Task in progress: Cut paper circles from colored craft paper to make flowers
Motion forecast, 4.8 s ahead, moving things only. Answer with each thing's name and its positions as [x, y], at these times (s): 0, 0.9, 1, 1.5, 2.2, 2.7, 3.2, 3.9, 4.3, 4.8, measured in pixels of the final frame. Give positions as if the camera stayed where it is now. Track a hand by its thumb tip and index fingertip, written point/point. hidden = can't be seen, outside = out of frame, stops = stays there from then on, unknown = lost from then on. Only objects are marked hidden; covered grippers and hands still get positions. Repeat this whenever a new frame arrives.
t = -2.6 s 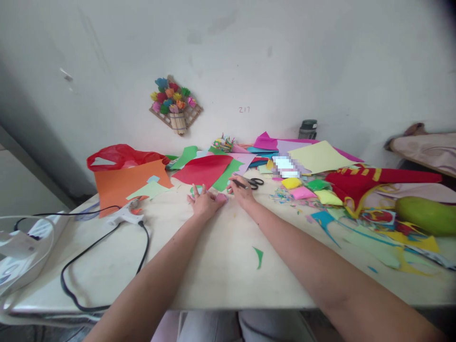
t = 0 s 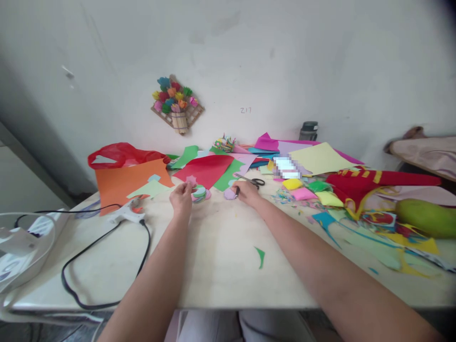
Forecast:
black pen: hidden [222, 192] [222, 191] [225, 192] [231, 187] [231, 187] [233, 186] [242, 180] [238, 183] [237, 184]
pink paper flower cutout: [191, 181] [210, 192] [211, 192] [213, 189] [220, 183] [220, 184] [223, 182] [232, 176] [229, 178] [227, 180]
left hand: [191, 182]/[193, 186] [209, 190]/[208, 194] [208, 190]/[207, 194] [201, 195]/[189, 194] [198, 195]/[194, 191] [195, 196]/[194, 188] [189, 196]/[189, 193] [195, 199]/[187, 203] [194, 196]/[186, 202] [190, 194]/[183, 192]

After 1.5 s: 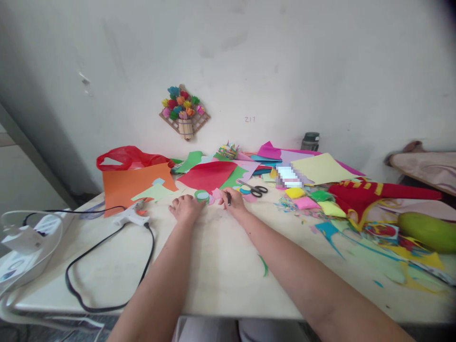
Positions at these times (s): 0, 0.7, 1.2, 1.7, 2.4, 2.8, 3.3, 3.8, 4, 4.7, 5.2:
black pen: [229, 198] [235, 193] [235, 193] [238, 192] [246, 187] [243, 189] [241, 190] [241, 191] [244, 189] [233, 194] [232, 194]
pink paper flower cutout: [217, 195] [224, 189] [225, 189] [227, 188] [236, 183] [233, 184] [232, 186] [231, 187] [233, 185] [222, 197] [219, 198]
pink paper circle: hidden hidden hidden hidden [193, 203] [195, 203] [190, 200] [186, 193] [201, 189] [218, 197] [217, 200]
left hand: [205, 199]/[193, 198] [202, 200]/[197, 195] [199, 201]/[198, 193] [194, 200]/[193, 198] [199, 203]/[190, 208] [198, 200]/[190, 206] [195, 199]/[187, 196] [184, 195]/[184, 199] [199, 191]/[199, 196] [217, 198]/[214, 201] [218, 198]/[214, 201]
right hand: [219, 191]/[221, 197] [227, 186]/[228, 194] [228, 186]/[229, 194] [230, 184]/[231, 193] [239, 179]/[239, 186] [235, 182]/[236, 189] [234, 183]/[235, 192] [232, 185]/[233, 190] [235, 182]/[236, 188] [220, 193]/[225, 195] [220, 190]/[222, 193]

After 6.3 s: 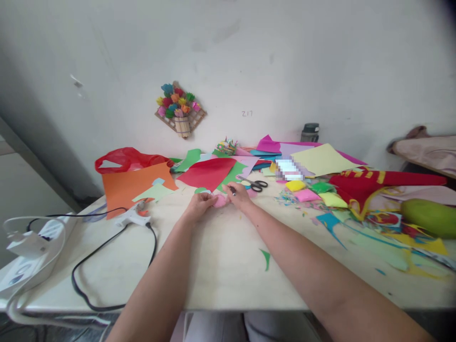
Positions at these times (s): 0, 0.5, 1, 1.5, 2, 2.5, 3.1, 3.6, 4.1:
black pen: [232, 190] [233, 191] [227, 199] [227, 200] [231, 195] [231, 195] [237, 191] [234, 182] [230, 184]
left hand: [219, 198]/[211, 205] [220, 204]/[216, 208] [219, 203]/[216, 202] [219, 205]/[210, 192] unknown
right hand: [223, 186]/[226, 194] [224, 190]/[224, 191] [222, 198]/[221, 200] [223, 198]/[221, 201] [224, 194]/[223, 195] [224, 194]/[224, 198] [226, 182]/[223, 191] [221, 190]/[223, 197] [219, 195]/[220, 198]

